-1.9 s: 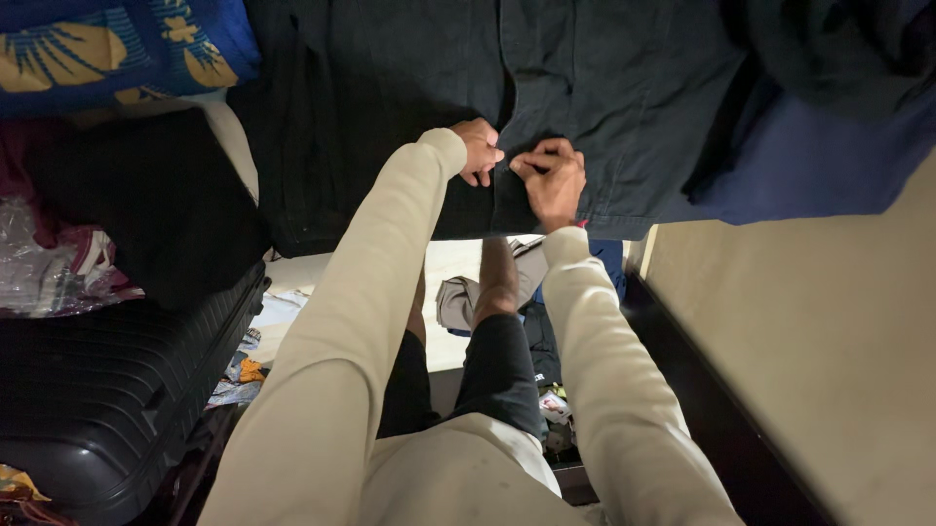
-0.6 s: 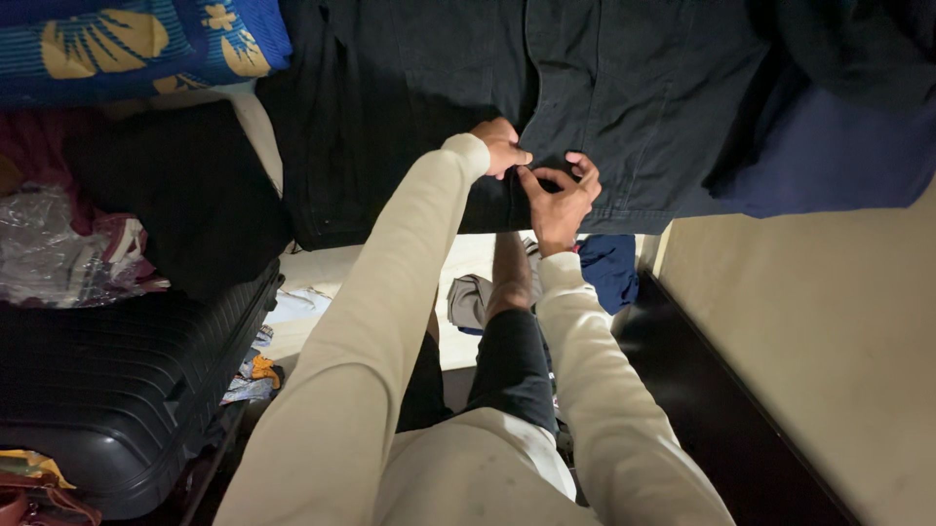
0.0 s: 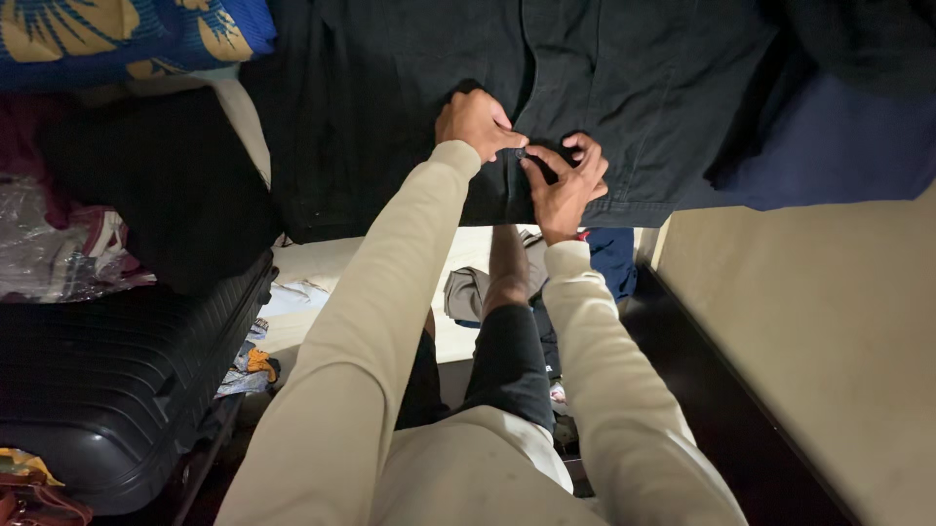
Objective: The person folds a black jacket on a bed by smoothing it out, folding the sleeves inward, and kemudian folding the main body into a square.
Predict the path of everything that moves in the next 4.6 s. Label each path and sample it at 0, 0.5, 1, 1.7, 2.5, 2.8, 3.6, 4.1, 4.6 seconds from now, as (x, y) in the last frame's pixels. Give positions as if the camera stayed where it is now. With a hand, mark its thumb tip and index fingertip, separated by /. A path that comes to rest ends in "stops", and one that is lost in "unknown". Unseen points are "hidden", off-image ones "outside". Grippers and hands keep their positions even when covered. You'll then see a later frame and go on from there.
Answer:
black button-up jacket: (538, 32) (537, 36) (543, 36) (546, 37) (552, 40) (550, 41) (543, 24) (527, 13) (530, 14)
left hand: (524, 139)/(507, 132) (517, 138)/(493, 128) (523, 131)/(500, 125) (510, 157)/(521, 150) (508, 161)/(522, 151) (502, 156)/(521, 148) (513, 194)/(521, 140) (501, 144)/(493, 105) (503, 98)/(512, 98)
right hand: (521, 164)/(532, 150) (519, 168)/(527, 160) (521, 161)/(529, 151) (527, 159)/(538, 151) (527, 163)/(536, 157) (527, 165)/(537, 162) (528, 168)/(534, 137) (529, 186)/(537, 154) (534, 113)/(543, 96)

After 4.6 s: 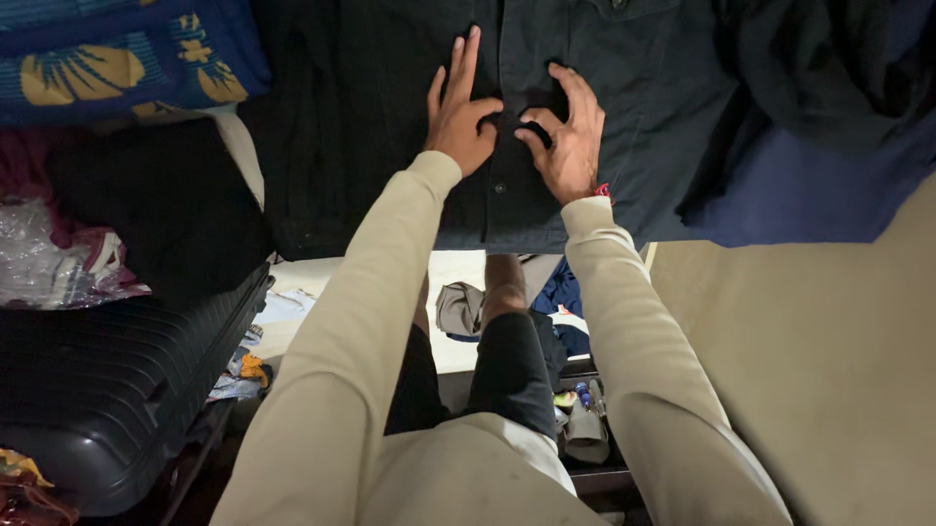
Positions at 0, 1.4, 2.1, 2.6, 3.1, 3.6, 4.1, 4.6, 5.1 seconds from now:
right hand: (519, 136)/(527, 122) (519, 132)/(521, 87) (499, 143)/(511, 133) (503, 134)/(510, 123) (509, 132)/(515, 118) (511, 128)/(518, 117) (515, 122)/(524, 108) (514, 119)/(520, 107) (507, 136)/(512, 118)

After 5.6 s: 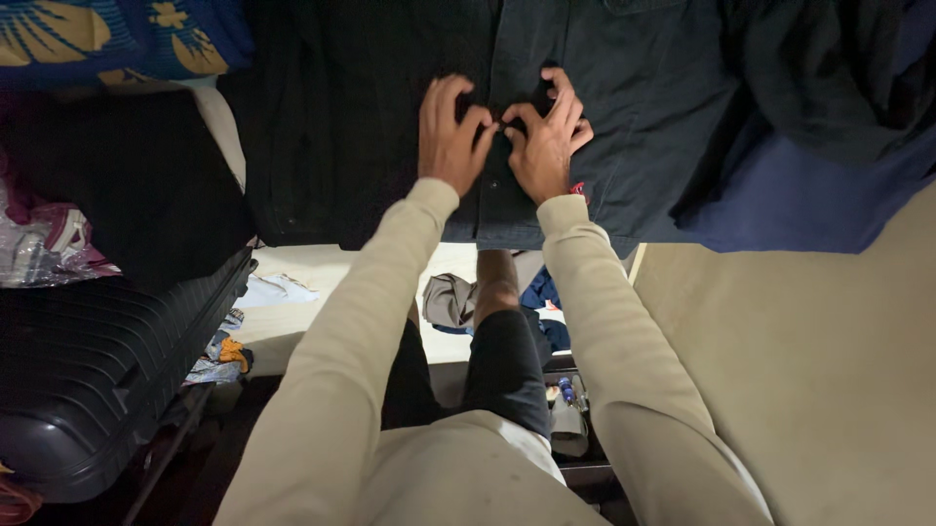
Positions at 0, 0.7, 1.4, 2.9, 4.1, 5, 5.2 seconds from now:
left hand: (493, 124)/(481, 122) (486, 134)/(488, 123) (480, 133)/(487, 125) (487, 119)/(482, 112) (493, 138)/(496, 80) (493, 59)/(501, 52) (499, 58)/(485, 42)
right hand: (509, 139)/(507, 124) (505, 134)/(505, 122) (504, 127)/(508, 120) (506, 153)/(505, 121) (496, 160)/(501, 122) (528, 66)/(529, 33) (534, 66)/(508, 13)

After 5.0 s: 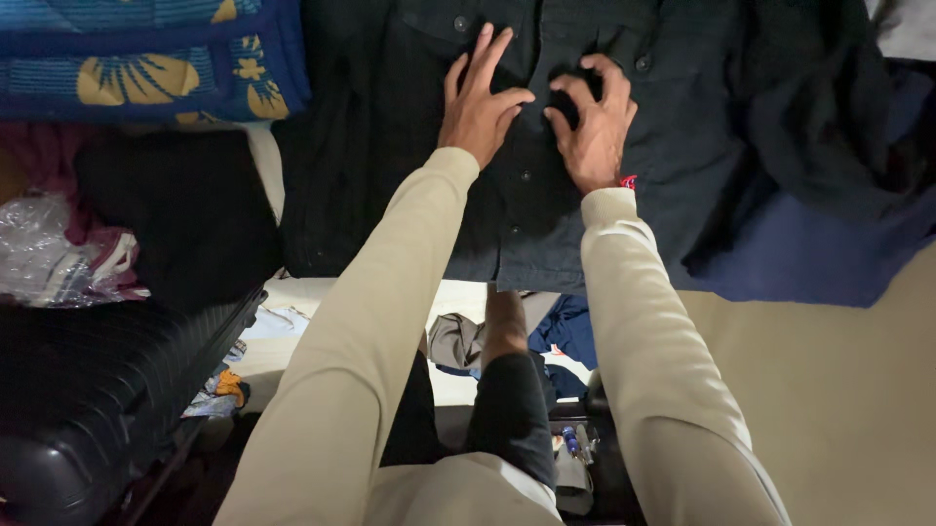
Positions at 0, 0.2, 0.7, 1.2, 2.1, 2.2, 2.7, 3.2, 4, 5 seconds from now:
left hand: (516, 109)/(524, 103) (521, 108)/(510, 94) (514, 109)/(525, 98) (526, 96)/(523, 89) (520, 100)/(519, 91) (520, 101)/(518, 94) (517, 98)/(515, 90) (519, 102)/(510, 95) (522, 99)/(504, 92) (511, 117)/(502, 58)
right hand: (548, 117)/(552, 89) (554, 117)/(536, 71) (544, 115)/(542, 98) (537, 118)/(543, 81) (543, 115)/(541, 104) (543, 115)/(542, 102) (529, 116)/(534, 97) (526, 114)/(528, 103) (524, 106)/(534, 102) (534, 121)/(534, 92)

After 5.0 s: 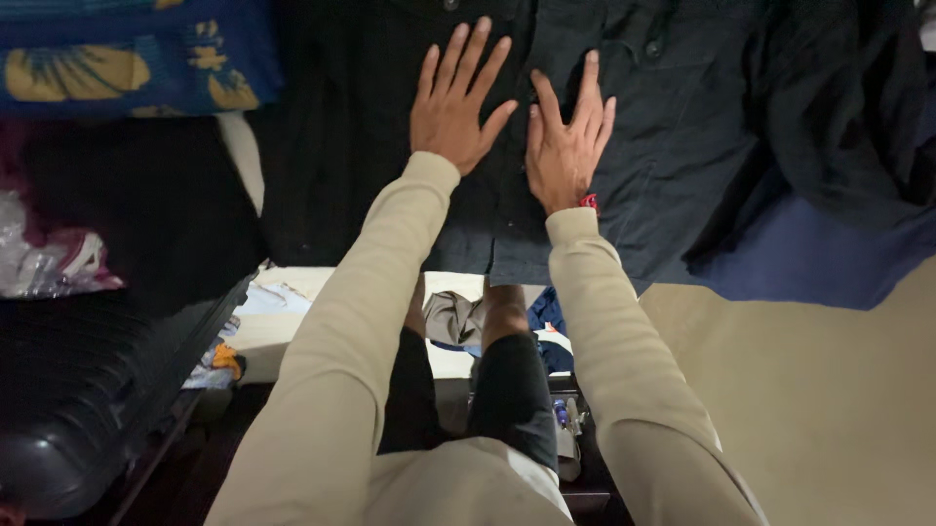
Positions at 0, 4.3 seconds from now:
left hand: (511, 105)/(502, 41) (516, 3)/outside
right hand: (534, 111)/(536, 79) (544, 5)/outside

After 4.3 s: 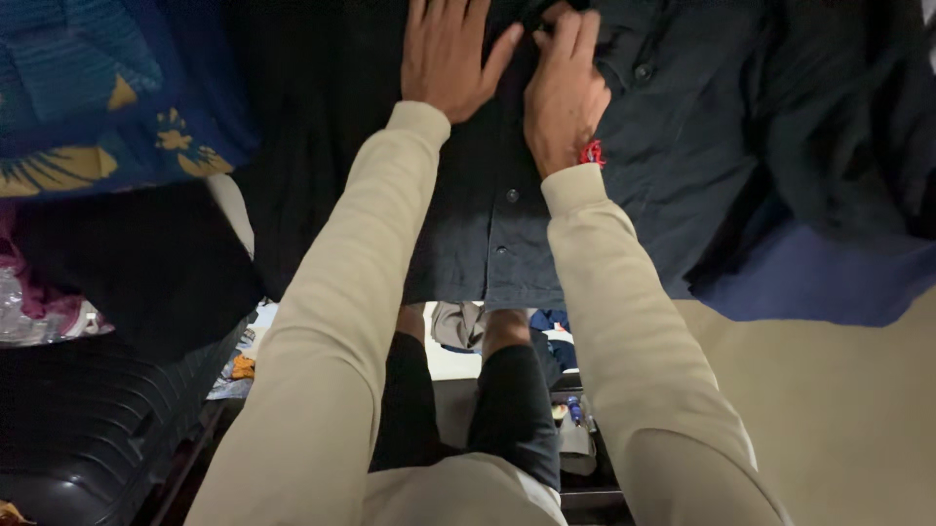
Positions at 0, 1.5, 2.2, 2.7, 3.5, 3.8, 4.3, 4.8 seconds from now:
black button-up jacket: (519, 115) (504, 132) (525, 88) (525, 93) (516, 81) (497, 87) (500, 106) (499, 169)
left hand: (510, 28)/outside outside (377, 260)/(406, 219) (343, 262)/(359, 231) (319, 248)/(345, 222) (319, 256)/(318, 233) (306, 168)/(279, 147) (303, 224)/(295, 218)
right hand: (540, 30)/(551, 17) outside (548, 275)/(567, 228) (625, 314)/(610, 271) (631, 304)/(613, 262) (669, 284)/(657, 257) (715, 240)/(747, 228) (675, 290)/(692, 269)

